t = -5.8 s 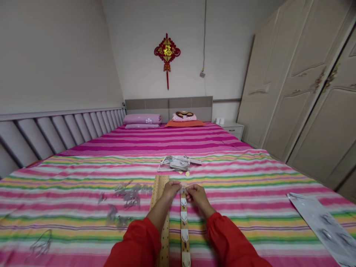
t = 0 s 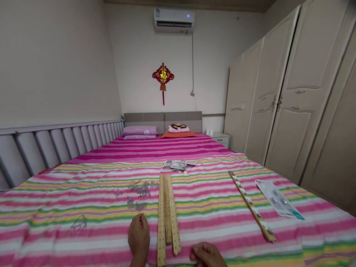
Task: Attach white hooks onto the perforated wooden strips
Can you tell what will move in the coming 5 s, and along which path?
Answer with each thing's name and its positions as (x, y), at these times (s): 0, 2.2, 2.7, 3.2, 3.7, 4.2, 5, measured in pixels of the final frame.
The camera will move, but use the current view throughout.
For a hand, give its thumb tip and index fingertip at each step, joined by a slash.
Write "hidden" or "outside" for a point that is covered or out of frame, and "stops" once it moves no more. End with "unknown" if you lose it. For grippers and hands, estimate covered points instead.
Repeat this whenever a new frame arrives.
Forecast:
clear adhesive hook: hidden (145, 193) (155, 203) (156, 209) (160, 209) (175, 204) (184, 215)
clear adhesive hook: hidden (145, 192) (154, 202) (152, 203) (150, 204) (146, 205) (150, 203)
left hand: (142, 216)/(143, 215) (143, 193)/(142, 192) (153, 200)/(151, 197) unknown

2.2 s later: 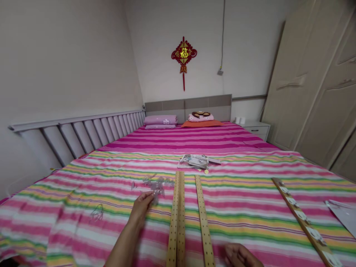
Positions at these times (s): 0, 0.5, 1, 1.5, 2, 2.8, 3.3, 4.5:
clear adhesive hook: (156, 194) (165, 210) (164, 224) (170, 224) (189, 221) (201, 245) (210, 259) outside
clear adhesive hook: (156, 193) (164, 209) (162, 209) (160, 210) (158, 207) (160, 210) stops
left hand: (154, 194)/(154, 193) (163, 207)/(162, 202) unknown

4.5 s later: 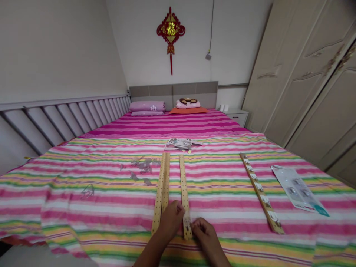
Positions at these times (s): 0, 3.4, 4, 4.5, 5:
clear adhesive hook: (147, 182) (141, 178) (173, 186) (180, 189) (188, 189)
left hand: (182, 210)/(182, 212) (143, 178)/(143, 180) (171, 184)/(168, 184) (180, 191)/(180, 190) (188, 200)/(187, 197)

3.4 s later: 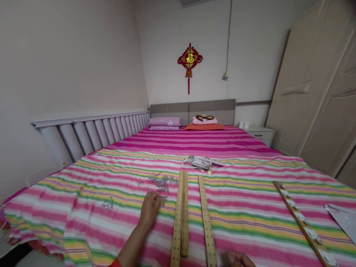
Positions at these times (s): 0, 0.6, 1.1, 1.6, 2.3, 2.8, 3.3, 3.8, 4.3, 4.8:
clear adhesive hook: (161, 198) (197, 215) (205, 220) (216, 223) (210, 235) (209, 237) stops
left hand: (162, 198)/(162, 201) (195, 211)/(190, 211) (204, 222)/(205, 221) (216, 237)/(213, 232) (205, 231)/(204, 231) (203, 224)/(202, 227) (204, 226)/(203, 227) (205, 228)/(205, 231) (209, 227)/(205, 226) (191, 211)/(191, 214)

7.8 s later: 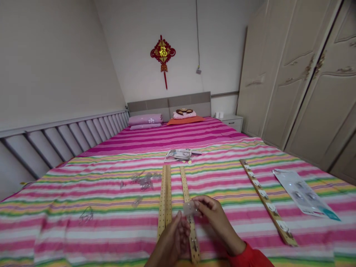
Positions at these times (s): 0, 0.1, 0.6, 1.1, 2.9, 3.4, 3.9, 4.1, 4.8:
clear adhesive hook: (190, 209) (192, 209) (187, 215) (188, 203) stops
clear adhesive hook: (138, 201) (138, 201) (138, 201) (138, 201) (138, 201) (138, 201) (138, 202) (138, 202) (164, 204)
left hand: (181, 212)/(185, 226) (183, 214)/(180, 221) (189, 211)/(188, 213) (185, 199)/(184, 203) (187, 197)/(184, 199) unknown
right hand: (194, 201)/(192, 201) (196, 202)/(192, 202) (188, 207)/(183, 210) (192, 199)/(192, 202) (190, 203)/(192, 196) (191, 204)/(192, 196) (192, 200)/(192, 196) (191, 200)/(193, 196) (189, 198)/(190, 202)

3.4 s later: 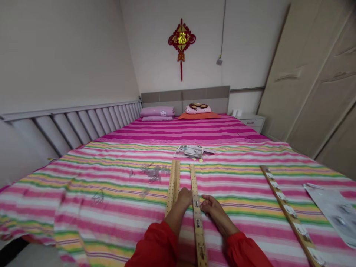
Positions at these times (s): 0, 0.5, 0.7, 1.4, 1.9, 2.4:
clear adhesive hook: (145, 193) (144, 193) (144, 193) (172, 202) (195, 199) (198, 190)
right hand: (200, 205)/(202, 196) (201, 201)/(202, 197) (201, 202)/(202, 197) (200, 199)/(200, 203) (198, 199)/(198, 205) (202, 191)/(204, 197)

